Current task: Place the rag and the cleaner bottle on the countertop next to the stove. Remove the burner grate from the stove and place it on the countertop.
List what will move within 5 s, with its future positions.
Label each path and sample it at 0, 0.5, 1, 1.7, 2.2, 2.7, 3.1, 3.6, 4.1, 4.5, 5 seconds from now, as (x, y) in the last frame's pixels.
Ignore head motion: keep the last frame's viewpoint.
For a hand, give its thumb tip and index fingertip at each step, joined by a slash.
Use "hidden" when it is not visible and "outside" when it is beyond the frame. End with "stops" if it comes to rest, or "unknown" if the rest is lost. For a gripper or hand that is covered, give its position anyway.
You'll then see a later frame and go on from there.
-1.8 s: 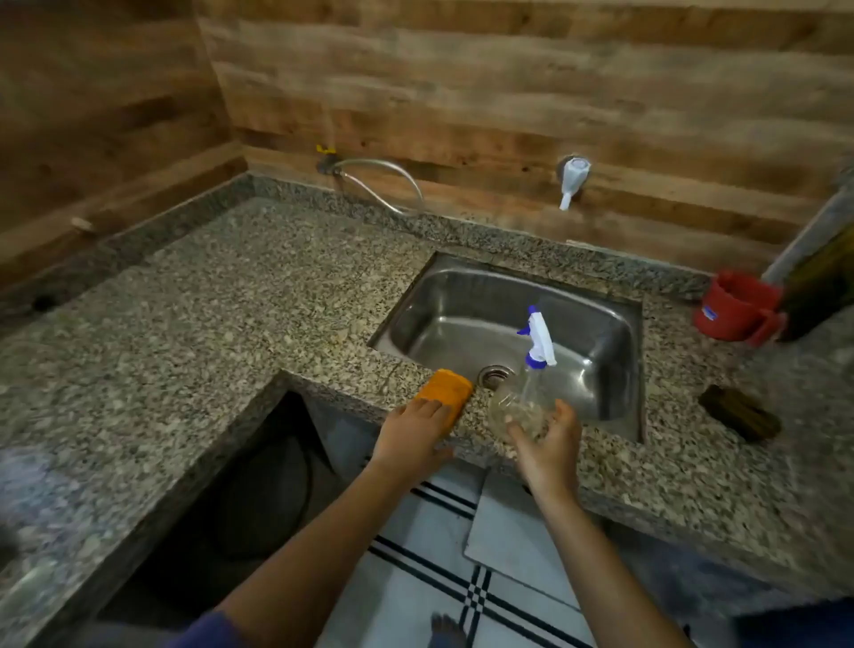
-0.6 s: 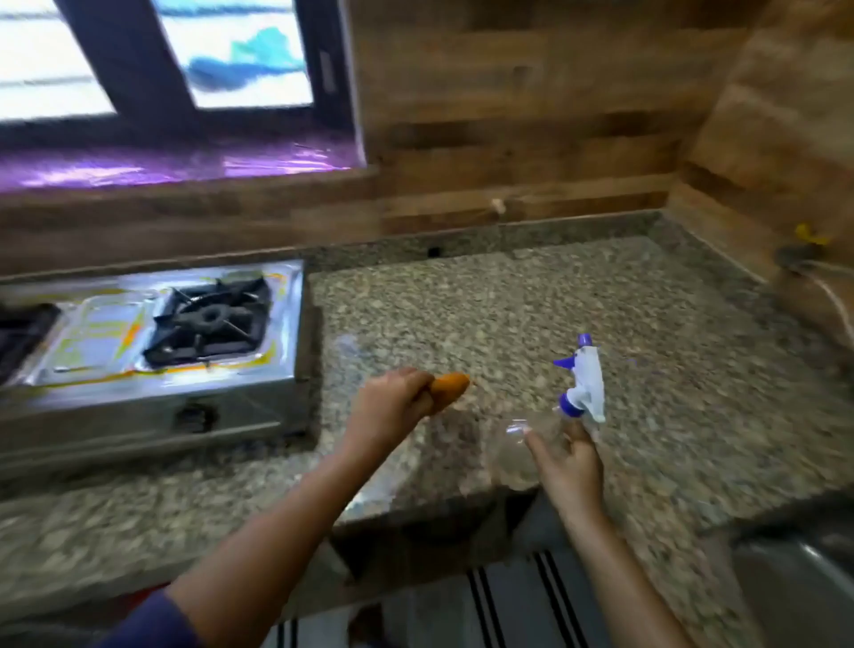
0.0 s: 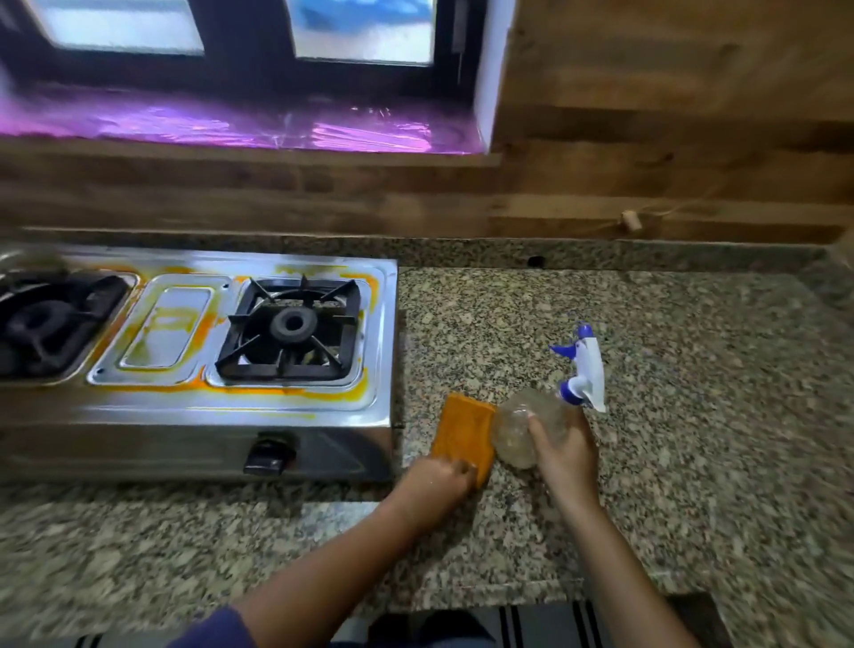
black square burner grate: (292, 329) (292, 329) (292, 329) (291, 295) (235, 248) (148, 262) (79, 258) outside outside outside outside
black square burner grate: (51, 325) (51, 325) (51, 325) (51, 325) (27, 321) outside outside outside outside outside outside
left hand: (437, 519)/(446, 499) (472, 496)/(468, 472) (284, 476)/(274, 426) (136, 457)/(145, 407) outside outside outside outside outside outside outside
right hand: (528, 417)/(549, 404) (528, 440)/(575, 423) (339, 379)/(342, 367) (318, 317)/(324, 332) (246, 289)/(254, 303) (148, 279)/(158, 296) (67, 280)/(80, 298) outside outside outside outside

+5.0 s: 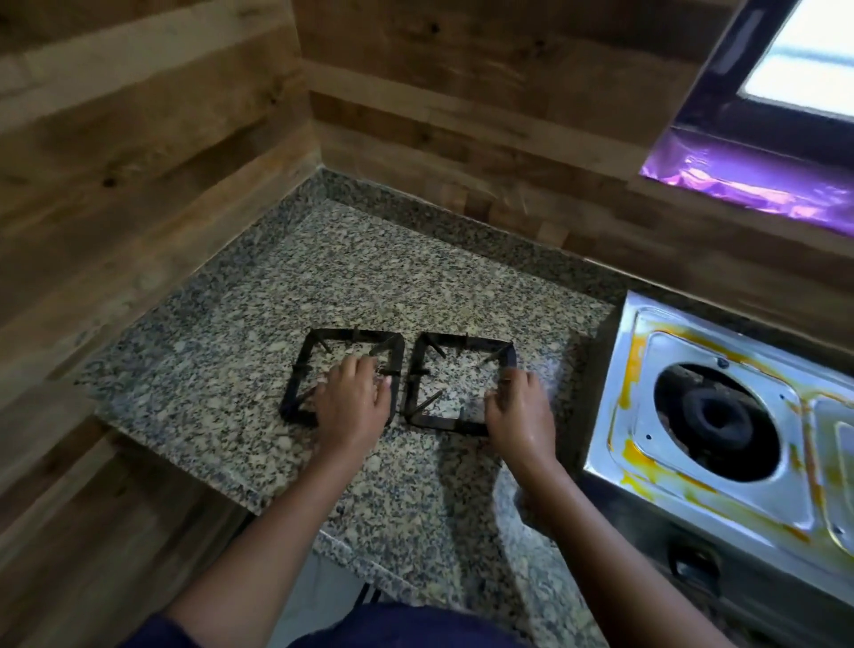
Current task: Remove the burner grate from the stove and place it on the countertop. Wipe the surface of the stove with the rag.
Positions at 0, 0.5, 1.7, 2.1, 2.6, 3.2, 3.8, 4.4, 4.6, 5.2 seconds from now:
black square burner grate: (460, 383) (496, 389) stops
left hand: (384, 379)/(369, 364) (803, 465)/(792, 441) outside outside outside outside outside outside outside outside
right hand: (489, 392)/(503, 374) (843, 488)/(837, 479) outside outside outside outside outside outside outside outside

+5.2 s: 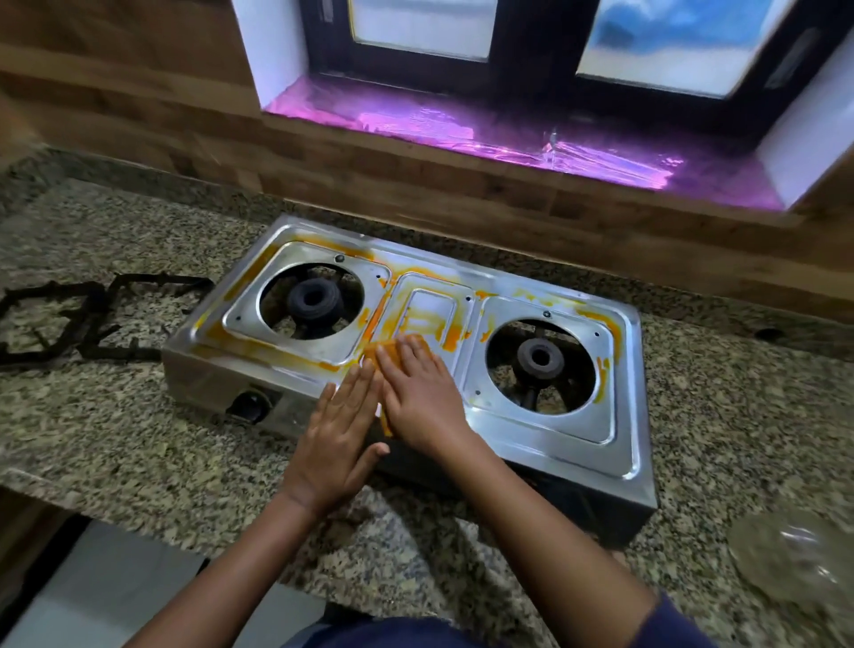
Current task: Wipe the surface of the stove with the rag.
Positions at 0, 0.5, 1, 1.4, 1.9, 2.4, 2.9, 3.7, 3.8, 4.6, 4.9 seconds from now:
orange rag: (387, 361) (584, 382) (563, 290) (499, 279) (459, 271) (411, 292) (383, 375) (363, 284) (348, 313) (517, 406) (379, 359)
left hand: (389, 432)/(376, 377) (510, 411)/(492, 360) (505, 412)/(486, 365) (504, 413)/(488, 366) (478, 405)/(453, 351) (390, 407)/(346, 351) (365, 406)/(351, 354) (317, 401)/(313, 344) (308, 393)/(309, 338) (362, 392)/(375, 355) (328, 376)/(344, 333)
right hand: (381, 376)/(382, 341) (581, 390)/(599, 360) (562, 284)/(574, 274) (493, 293)/(502, 260) (450, 278)/(465, 252) (425, 306)/(405, 283) (387, 411)/(377, 366) (358, 296)/(367, 271) (348, 325)/(351, 300) (508, 421)/(528, 395) (359, 374)/(388, 340)

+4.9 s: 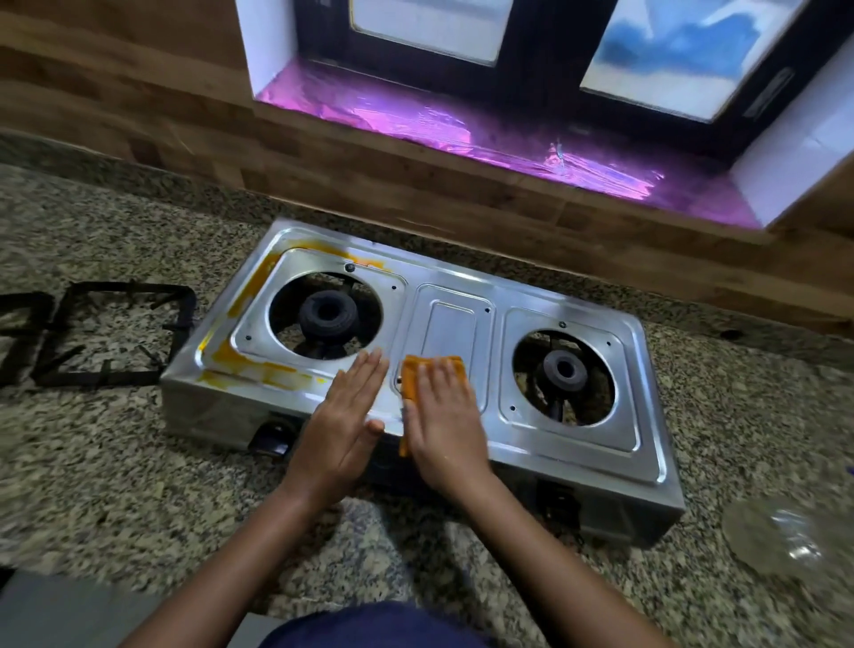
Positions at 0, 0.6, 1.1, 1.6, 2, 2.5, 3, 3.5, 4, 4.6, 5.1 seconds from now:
orange rag: (420, 381) (288, 355) (241, 274) (187, 328) (247, 242) (403, 247) (259, 223) (397, 280) (213, 353) (224, 280) (253, 327)
left hand: (388, 408)/(388, 357) (132, 376)/(158, 348) (42, 376)/(135, 350) (58, 329)/(143, 308) (189, 265)/(205, 249) (244, 296)/(243, 274) (245, 297)/(244, 270) (221, 280)/(245, 270) (124, 260)/(221, 275) (141, 281)/(195, 285) (264, 325)/(248, 287)
right hand: (407, 400)/(422, 358) (267, 368)/(301, 330) (184, 302)/(211, 257) (174, 359)/(200, 315) (242, 259)/(256, 228) (392, 254)/(415, 238) (240, 236)/(255, 214) (391, 294)/(402, 268) (210, 386)/(217, 344) (206, 302)/(227, 265) (337, 349)/(332, 331)

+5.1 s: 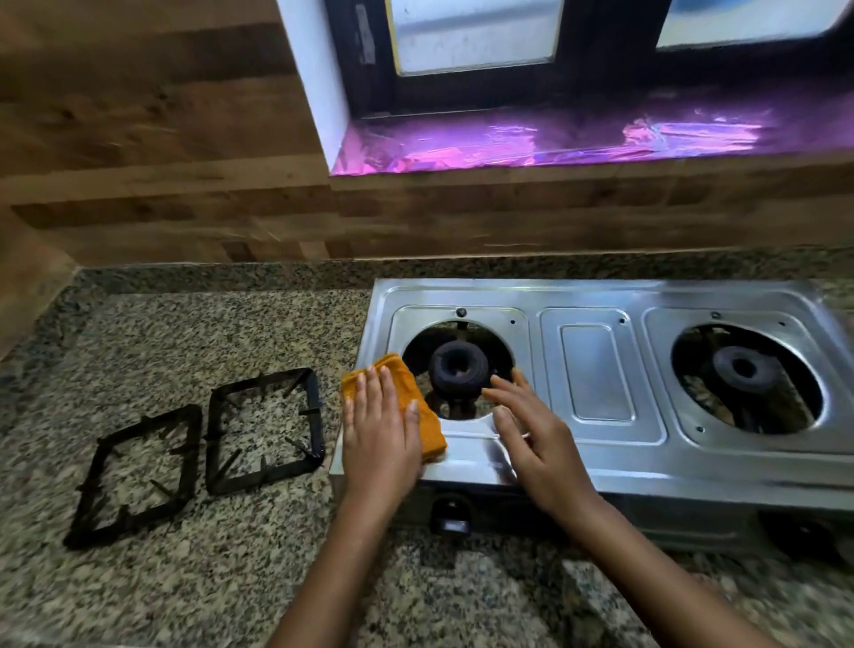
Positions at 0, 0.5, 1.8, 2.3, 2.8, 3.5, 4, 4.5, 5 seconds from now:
orange rag: (398, 404) (447, 287) (384, 423) (404, 429) (552, 414) outside (788, 298) (575, 289) (781, 281)
left hand: (411, 401)/(379, 363) (454, 286)/(435, 260) (394, 420)/(371, 378) (351, 429)/(362, 411) (400, 418)/(386, 407) (699, 398)/(666, 364) (705, 407)/(661, 362) (672, 395)/(632, 359) (690, 400)/(655, 368)
right hand: (495, 411)/(479, 390) (539, 383)/(518, 370) (454, 416)/(426, 395) (404, 450)/(408, 399) (526, 426)/(552, 376) outside/(853, 395) (763, 308)/(772, 275) (557, 314)/(548, 279) (749, 292)/(749, 264)

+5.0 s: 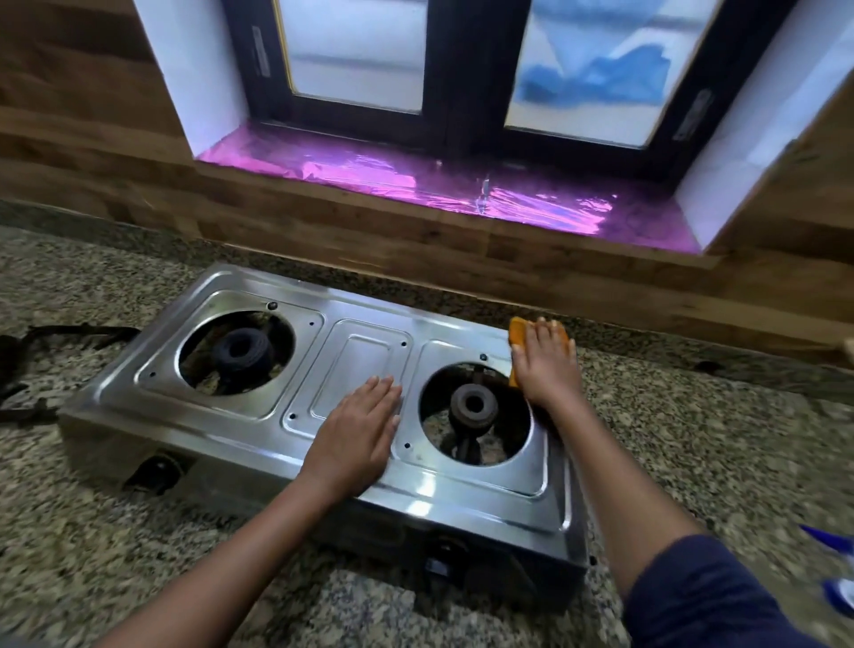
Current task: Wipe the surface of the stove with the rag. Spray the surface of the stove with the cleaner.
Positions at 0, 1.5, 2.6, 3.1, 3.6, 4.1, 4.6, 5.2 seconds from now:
orange rag: (526, 337) (556, 484) (625, 609) outside stops
clear spray bottle with white and blue trigger: (830, 588) (830, 588) (830, 588) (830, 588) outside outside outside outside
left hand: (395, 416)/(397, 386) (412, 458)/(419, 439) (564, 571)/(565, 519) (583, 583)/(587, 522) (578, 584)/(589, 521) (542, 565)/(556, 501) (363, 541)/(394, 488) (178, 499)/(229, 447)
right hand: (515, 344)/(532, 323) (543, 496)/(586, 471) (624, 615)/(640, 587) (755, 647)/(814, 645) (799, 584)/outside (702, 612)/(704, 580) (444, 627)/(439, 606) (196, 573)/(198, 553)

